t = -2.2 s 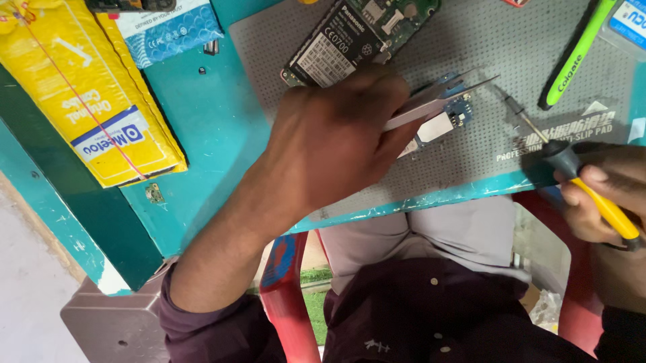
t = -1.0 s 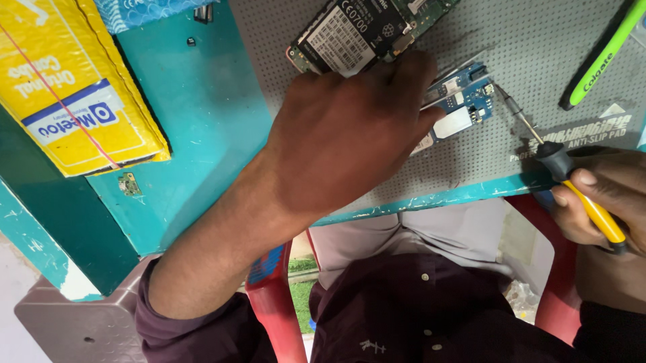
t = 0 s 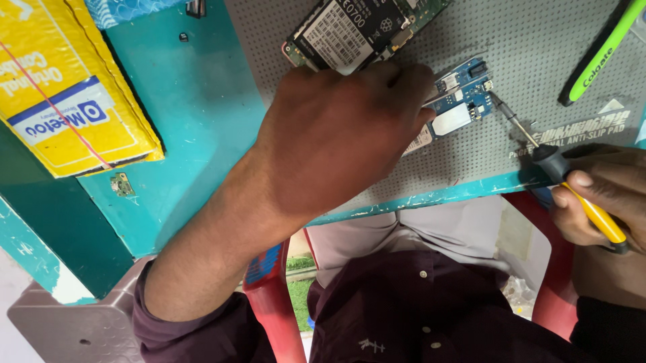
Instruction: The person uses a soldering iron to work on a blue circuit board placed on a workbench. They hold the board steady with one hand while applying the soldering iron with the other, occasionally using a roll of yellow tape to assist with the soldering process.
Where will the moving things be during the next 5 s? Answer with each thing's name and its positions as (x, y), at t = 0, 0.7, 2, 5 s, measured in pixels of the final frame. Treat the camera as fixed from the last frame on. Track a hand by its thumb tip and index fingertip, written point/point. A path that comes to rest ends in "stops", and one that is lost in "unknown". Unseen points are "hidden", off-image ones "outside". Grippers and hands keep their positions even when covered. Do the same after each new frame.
right hand: (570, 178)/(565, 203) (566, 188)/(558, 188) (562, 179)/(585, 172) (559, 183)/(582, 177)

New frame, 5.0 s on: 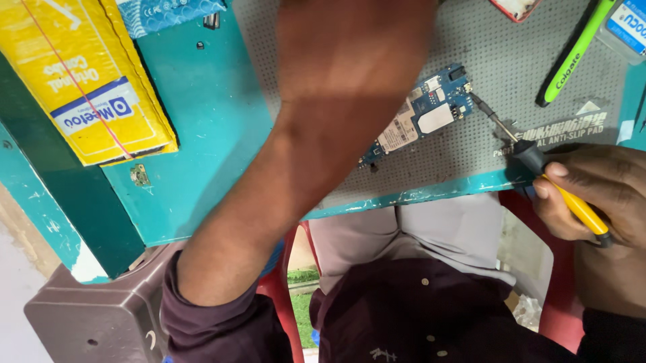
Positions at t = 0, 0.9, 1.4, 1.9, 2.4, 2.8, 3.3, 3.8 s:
yellow and black soldering iron: (532, 158) (534, 159) (536, 162) (543, 166) (548, 165) (537, 162) (537, 158) (553, 158)
metal tweezers: hidden (468, 52) (454, 59) (439, 56) (422, 64) stops
left hand: outside (409, 48)/(412, 54) (420, 60)/(428, 5) (390, 55)/(385, 58) (383, 73)/(373, 81) (369, 70)/(362, 83) stops
right hand: (538, 178)/(557, 170) (549, 177)/(561, 163) (551, 176)/(549, 172) (564, 181)/(560, 205) (573, 180)/(564, 201) (557, 173)/(549, 191) (557, 171)/(537, 193) (582, 171)/(568, 187)

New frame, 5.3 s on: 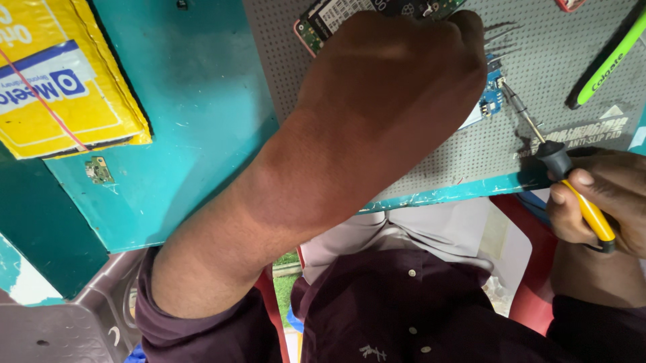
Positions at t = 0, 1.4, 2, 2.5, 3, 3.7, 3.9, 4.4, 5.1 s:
metal tweezers: (494, 61) (497, 86) (489, 72) (490, 82) (490, 85) (490, 86) (489, 83) stops
left hand: (423, 57)/(413, 82) (412, 105)/(391, 116) (412, 97)/(413, 91) (454, 124)/(421, 81) (447, 122)/(406, 87) (447, 116)/(412, 92) (449, 126)/(408, 91) (451, 130)/(414, 83) (451, 126)/(416, 84)
right hand: (580, 176)/(557, 180) (578, 171)/(555, 176) (579, 184)/(567, 209) (549, 185)/(558, 169) (553, 186)/(570, 173) (556, 184)/(577, 179) (558, 182)/(579, 178) (557, 185)/(574, 173) (557, 184)/(573, 174)

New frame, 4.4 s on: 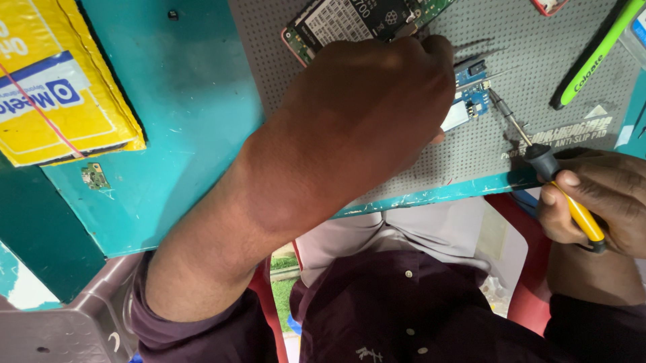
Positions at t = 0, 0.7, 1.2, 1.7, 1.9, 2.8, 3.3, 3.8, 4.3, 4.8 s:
yellow and black soldering iron: (542, 162) (541, 164) (542, 163) (541, 163) (541, 163) (543, 164) (542, 164) (551, 167) (556, 172) (548, 173)
metal tweezers: (467, 84) (467, 84) (467, 84) (467, 83) (466, 83) (495, 41) (518, 8) stops
yellow solder wire spool: hidden hidden hidden hidden hidden hidden hidden (495, 26) (524, 88) (512, 85)
left hand: (434, 132)/(396, 87) (434, 128)/(397, 88) (437, 129)/(406, 82) (436, 132)/(405, 82) (432, 133)/(402, 83) (348, 16)/(364, 42) (239, 34)/(240, 26) (437, 54)/(443, 5) (495, 96)/(504, 63) (477, 95)/(494, 63)
right hand: (545, 184)/(560, 172) (545, 183)/(560, 173) (547, 184)/(567, 176) (545, 184)/(562, 178) (546, 186)/(562, 178) (551, 180)/(557, 167) (561, 182)/(548, 200) (566, 186)/(545, 192) (566, 193)/(576, 193) (562, 193)/(557, 212)

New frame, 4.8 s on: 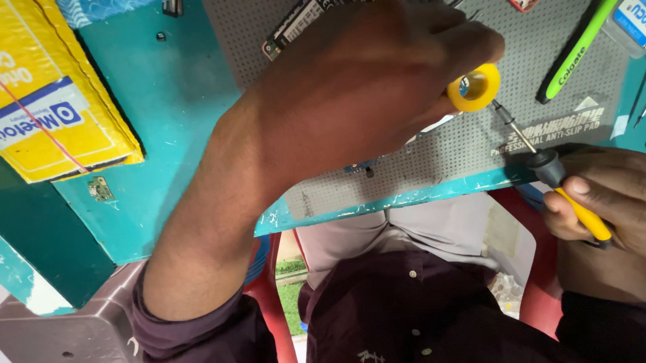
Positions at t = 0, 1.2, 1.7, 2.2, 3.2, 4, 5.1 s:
yellow and black soldering iron: (547, 167) (547, 168) (546, 168) (548, 166) (548, 166) (564, 170) (558, 175)
yellow solder wire spool: (473, 86) (471, 88) (470, 86) (471, 78) (501, 34) (485, 60) (485, 90)
left hand: (443, 97)/(451, 65) (446, 99)/(456, 67) (443, 86)/(449, 63) (435, 84)/(478, 60) (449, 77)/(480, 49) (418, 69)/(499, 48) (448, 90)/(505, 73)
right hand: (562, 186)/(559, 207) (558, 190)/(563, 208) (550, 192)/(567, 211) (562, 190)/(570, 204) (569, 189)/(558, 190) (592, 191)/(555, 188) (585, 191)/(557, 207)

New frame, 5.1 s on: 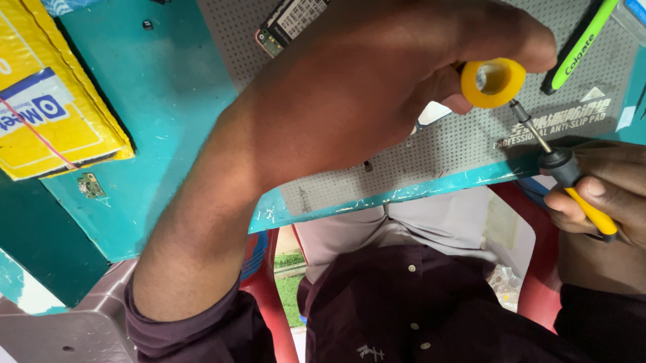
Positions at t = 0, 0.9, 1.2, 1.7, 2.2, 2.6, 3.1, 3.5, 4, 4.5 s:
yellow and black soldering iron: (560, 167) (562, 167) (562, 167) (564, 167) (564, 166) (557, 158) (543, 153) (539, 151) stops
yellow solder wire spool: (493, 81) (491, 83) (491, 84) (489, 84) (487, 77) (480, 61) stops
left hand: (452, 81)/(515, 62) (446, 77)/(505, 72) (439, 77)/(505, 72) (442, 80)/(503, 76) (452, 75)/(497, 66) (438, 62)/(511, 30) (437, 62)/(495, 36) stops
right hand: (587, 184)/(558, 200) (590, 182)/(565, 205) (588, 184)/(567, 211) (594, 181)/(569, 204) (591, 182)/(558, 192) (585, 175)/(548, 173) (553, 174)/(567, 157) (548, 171)/(559, 158) (542, 170)/(554, 157) (542, 171)/(557, 158)

